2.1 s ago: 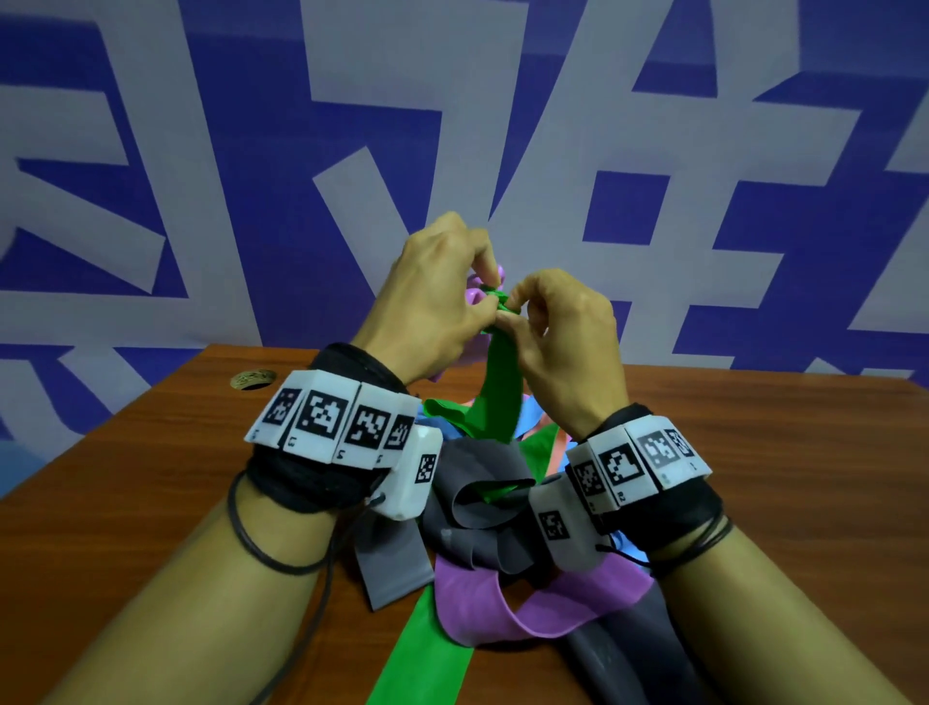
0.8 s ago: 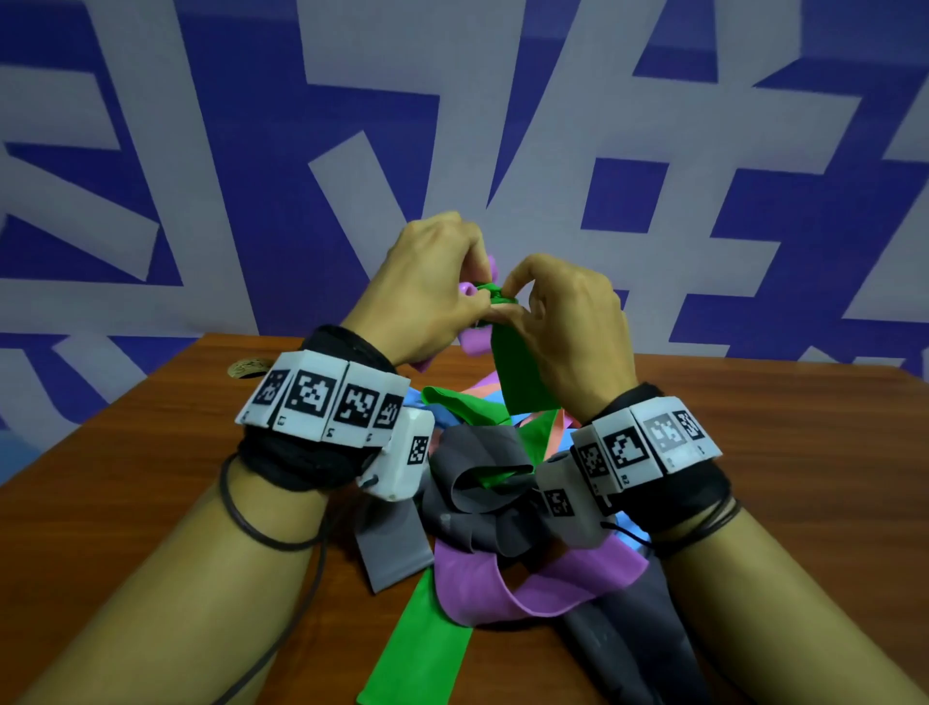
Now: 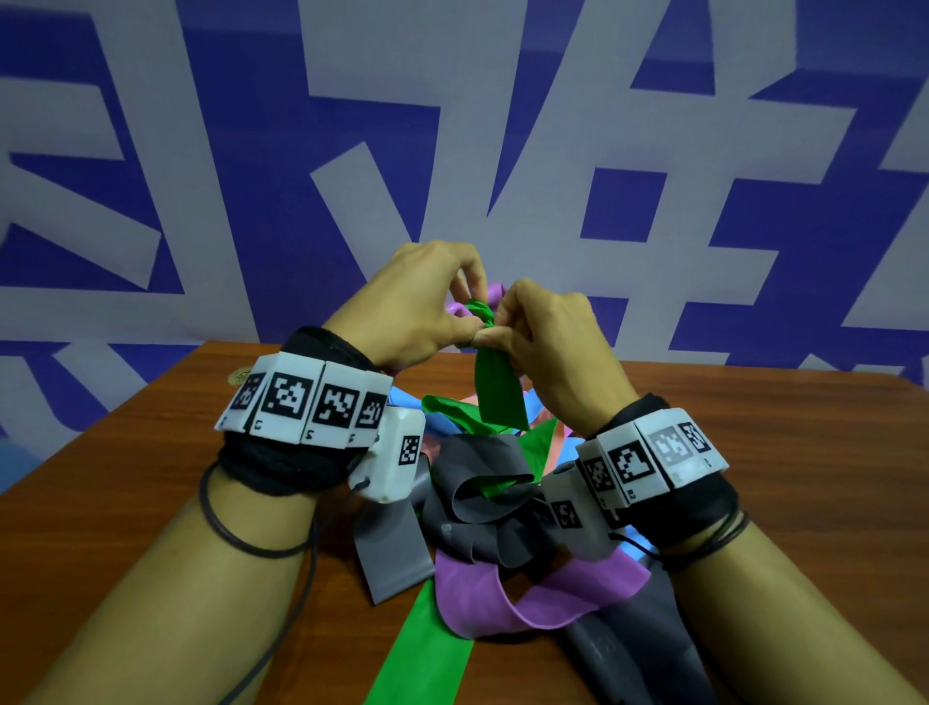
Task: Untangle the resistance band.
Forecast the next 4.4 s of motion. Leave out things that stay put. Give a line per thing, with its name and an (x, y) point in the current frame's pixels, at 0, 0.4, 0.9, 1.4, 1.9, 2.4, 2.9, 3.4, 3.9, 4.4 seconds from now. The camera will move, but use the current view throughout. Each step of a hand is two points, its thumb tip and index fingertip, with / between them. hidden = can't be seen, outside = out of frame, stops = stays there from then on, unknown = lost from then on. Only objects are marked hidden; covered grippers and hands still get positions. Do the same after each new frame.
green resistance band: (495, 366) (490, 355) (478, 333) (487, 331) (497, 316) (492, 296) (476, 362) (495, 347) (498, 327) (487, 344)
purple resistance band: (464, 307) (450, 301) (492, 278) (463, 289) (485, 288) (475, 348) (498, 341) (480, 298) (488, 297) (473, 282)
left hand: (484, 320)/(483, 300) (475, 314)/(483, 294) (472, 292)/(482, 277) (465, 299)/(489, 278) (480, 297)/(488, 283) (481, 275)/(477, 276) (505, 264)/(488, 277) (481, 301)/(496, 270) (463, 294)/(505, 272) (492, 269)/(505, 264)
right hand: (470, 330)/(501, 330) (479, 316)/(502, 322) (513, 299)/(498, 305) (487, 311)/(508, 314) (499, 309)/(515, 303) (502, 309)/(495, 296) (498, 317)/(506, 314) (499, 297)/(516, 304) (497, 304)/(519, 297) (513, 285)/(534, 309)

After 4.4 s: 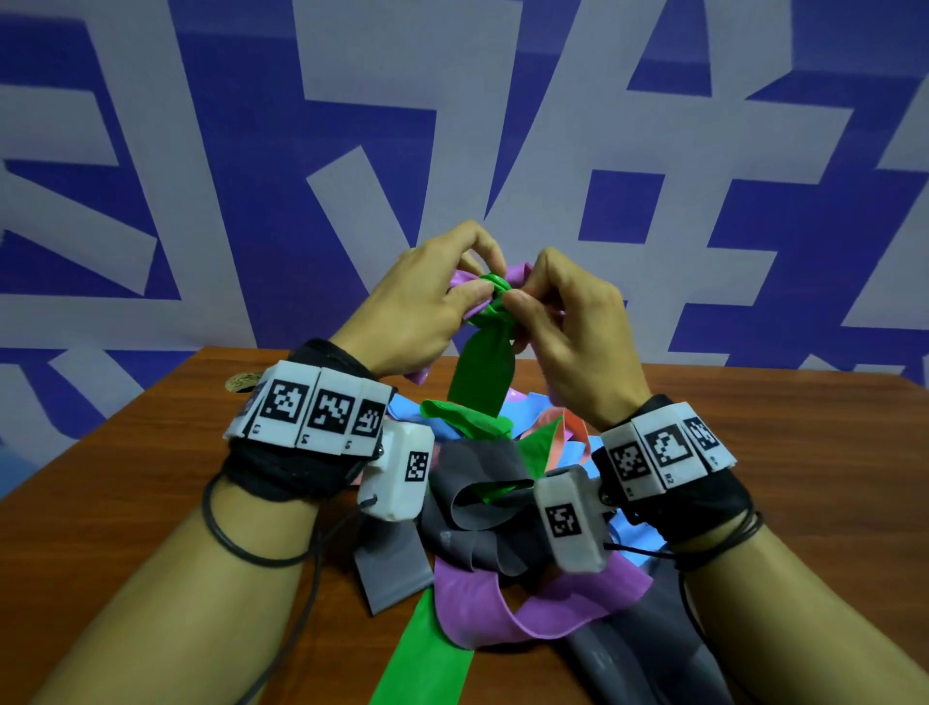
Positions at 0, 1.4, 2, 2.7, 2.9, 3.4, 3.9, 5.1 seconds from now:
green resistance band: (485, 349) (464, 345) (479, 306) (491, 299) (486, 346) (482, 347) (496, 302) (512, 317)
purple resistance band: (470, 286) (451, 288) (469, 364) (465, 380) (457, 349) (449, 343) (460, 368) (480, 384)
left hand: (489, 273)/(502, 268) (478, 275)/(480, 268) (486, 299)/(487, 289) (482, 294)/(500, 282) (467, 288)/(481, 281) (478, 282)/(476, 273) (492, 286)/(478, 277) (510, 304)/(507, 303)
right hand: (511, 289)/(532, 313) (489, 296)/(507, 313) (490, 321)/(501, 318) (493, 311)/(509, 318) (493, 308)/(504, 316) (490, 303)/(501, 307) (501, 295)/(514, 290) (528, 308)/(528, 321)

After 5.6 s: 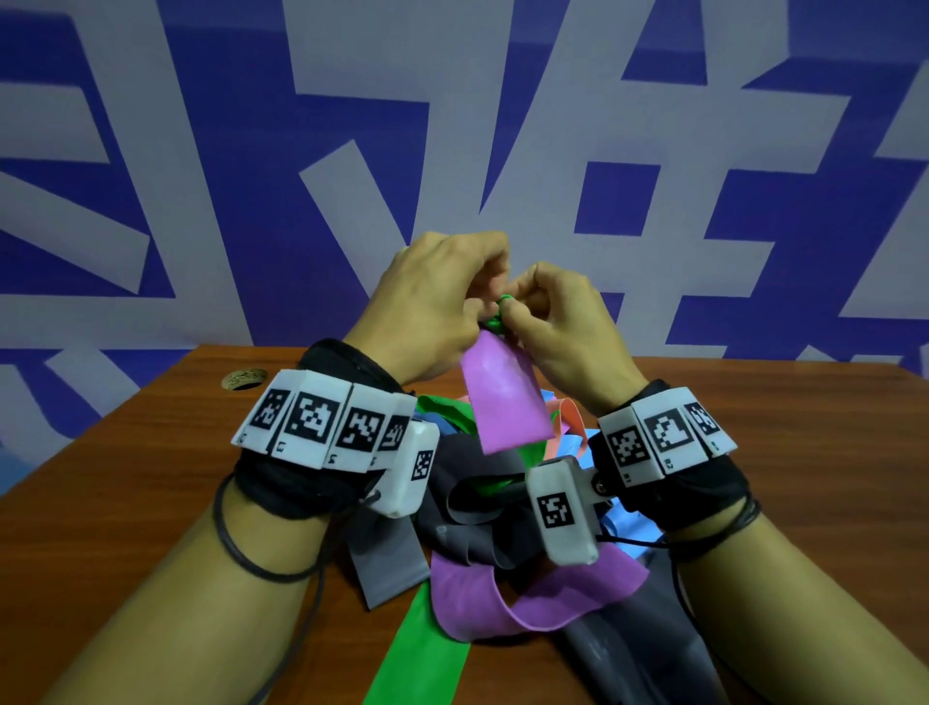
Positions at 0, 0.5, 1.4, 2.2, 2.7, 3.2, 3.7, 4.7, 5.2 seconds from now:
green resistance band: (496, 318) (501, 318) (505, 314) (499, 319) (497, 311) (511, 320) (508, 312) (523, 335) (519, 318)
purple resistance band: (502, 390) (503, 384) (493, 400) (500, 393) (486, 391) (519, 378) (482, 366) (508, 400) (499, 377)
left hand: (482, 307)/(491, 294) (492, 312)/(486, 307) (504, 325)/(487, 321) (497, 307)/(492, 305) (503, 313)/(481, 297) (504, 318)/(487, 325) (500, 312)/(494, 304) (518, 309)/(499, 319) (510, 302)/(504, 300)
right hand: (505, 300)/(505, 309) (509, 310)/(513, 318) (512, 305)/(511, 291) (515, 306)/(513, 308) (521, 304)/(508, 294) (529, 308)/(519, 312) (524, 309)/(523, 306) (524, 313)/(530, 318) (527, 285)/(532, 301)

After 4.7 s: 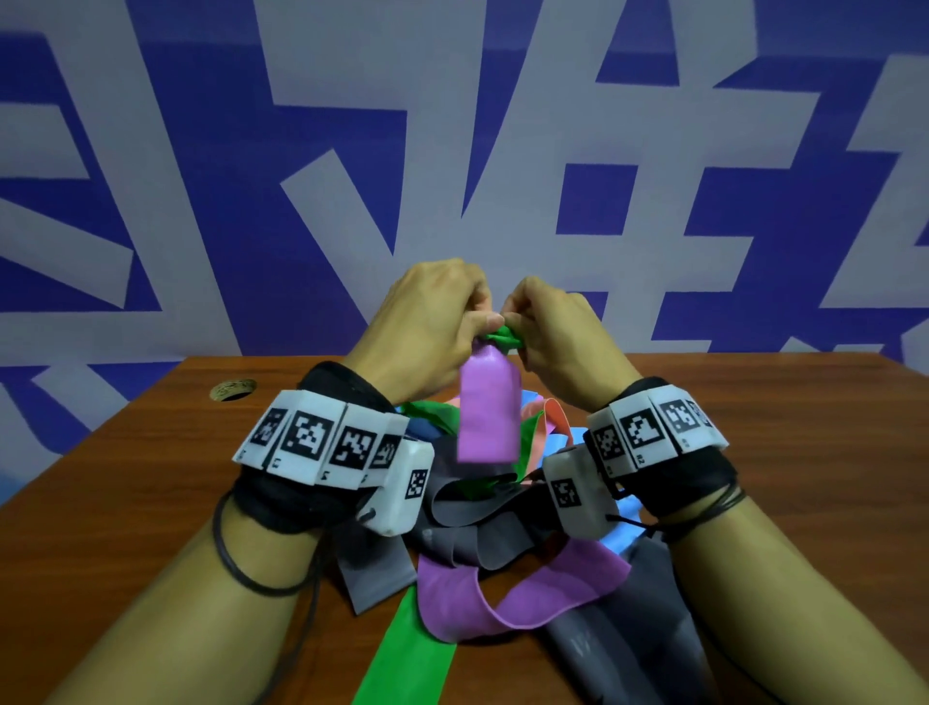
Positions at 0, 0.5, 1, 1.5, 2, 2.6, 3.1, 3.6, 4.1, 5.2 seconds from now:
green resistance band: (502, 339) (496, 320) (489, 303) (500, 320) (486, 309) (503, 324) (492, 321) (500, 324) (485, 327) (471, 516)
purple resistance band: (489, 403) (471, 372) (495, 381) (491, 388) (488, 373) (499, 399) (470, 380) (503, 383) (483, 384) (396, 566)
left hand: (496, 313)/(477, 323) (487, 307)/(482, 305) (490, 323)/(476, 331) (488, 317)/(470, 319) (494, 305)/(468, 296) (488, 305)/(465, 322) (483, 304)/(469, 300) (471, 298)/(455, 306) (485, 308)/(466, 312) (408, 365)/(427, 362)
right hand: (504, 317)/(510, 321) (504, 290)/(511, 304) (490, 311)/(478, 297) (509, 319)/(502, 326) (501, 298)/(504, 313) (509, 310)/(513, 323) (487, 282)/(504, 332) (502, 299)/(516, 345) (491, 302)/(499, 342) (504, 346)/(521, 397)

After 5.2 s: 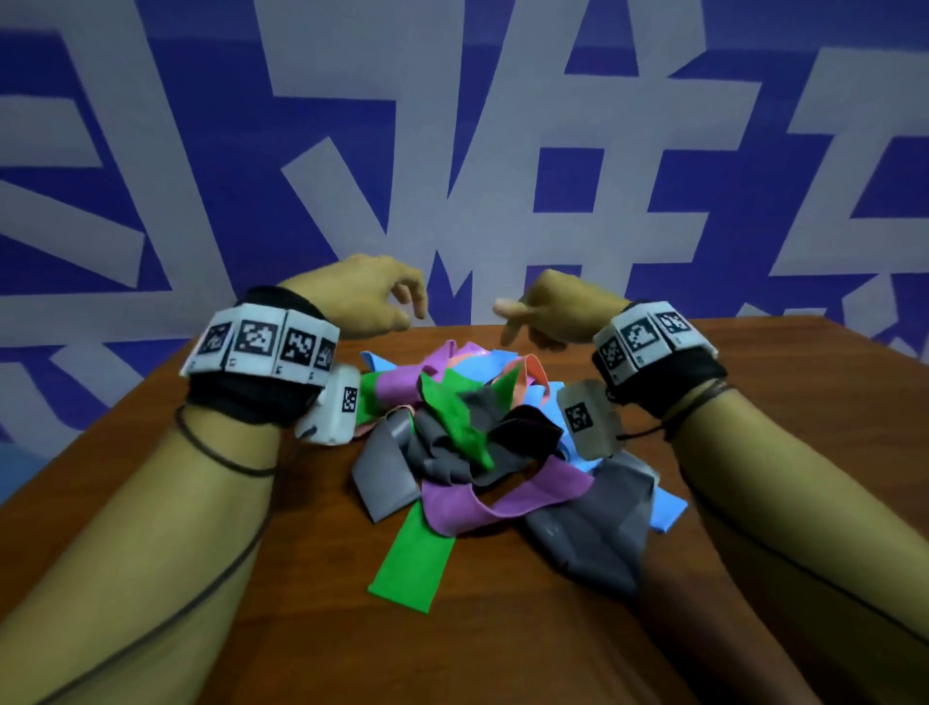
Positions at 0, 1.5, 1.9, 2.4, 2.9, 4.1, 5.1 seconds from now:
green resistance band: (457, 419) (457, 419) (457, 419) (483, 406) (470, 553) stops
pile of colorful resistance bands: (496, 454) (523, 456) (511, 466) (530, 459) (527, 467) stops
knotted green and gray bands: hidden hidden hidden hidden hidden (523, 356) (544, 347)
left hand: (408, 322)/(424, 319) (453, 353)/(461, 350) (467, 407)/(468, 374) (482, 345)/(454, 349) (485, 418)/(496, 351) (470, 335)/(492, 312) (557, 307)/(544, 307)
right hand: (487, 304)/(502, 347) (495, 337)/(532, 339) (486, 417)/(472, 373) (486, 360)/(505, 323) (517, 414)/(507, 357) (535, 340)/(527, 319) (560, 292)/(566, 302)

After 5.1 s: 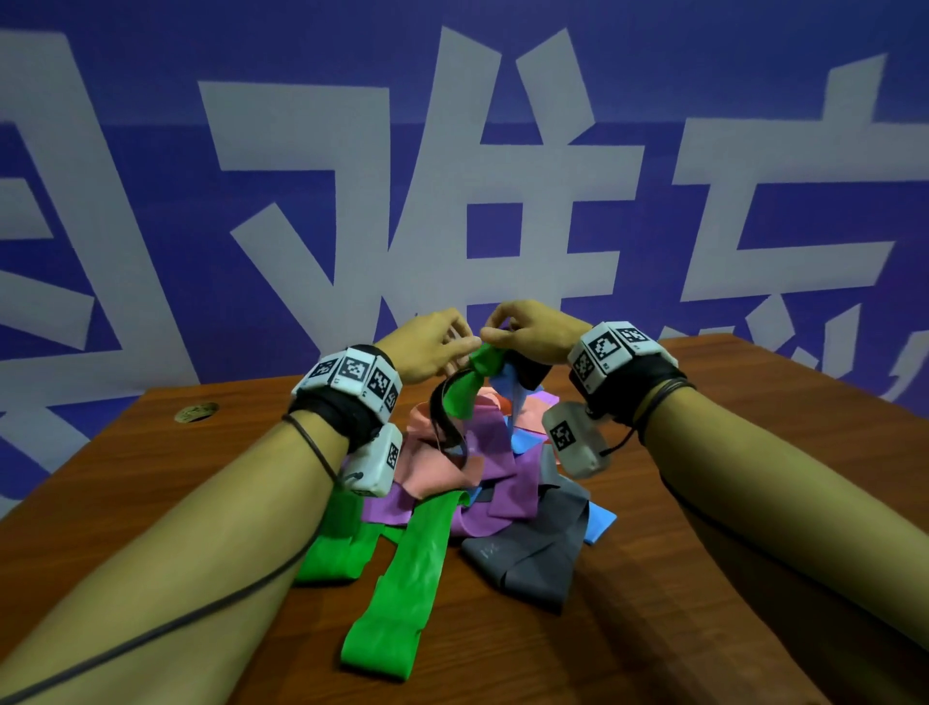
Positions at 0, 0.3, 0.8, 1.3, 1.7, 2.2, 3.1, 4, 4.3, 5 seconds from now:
knotted green and gray bands: (472, 378) (464, 360) (436, 393) (422, 389) (409, 375) (397, 370) (396, 367) (399, 387) (388, 386) (390, 372)
left hand: (479, 343)/(470, 344) (474, 355)/(467, 355) (442, 366)/(437, 393) (424, 361)/(428, 359) (407, 346)/(424, 345) (402, 332)/(412, 339) (414, 341)/(408, 332) (403, 345)/(403, 338) (390, 346)/(395, 342) (389, 333)/(389, 326)
right hand: (481, 330)/(489, 337) (483, 320)/(487, 336) (446, 352)/(466, 373) (426, 319)/(438, 341) (413, 345)/(439, 334) (401, 356)/(420, 352) (405, 348)/(416, 345) (408, 342)/(414, 343) (402, 349)/(411, 353) (401, 334)/(405, 336)

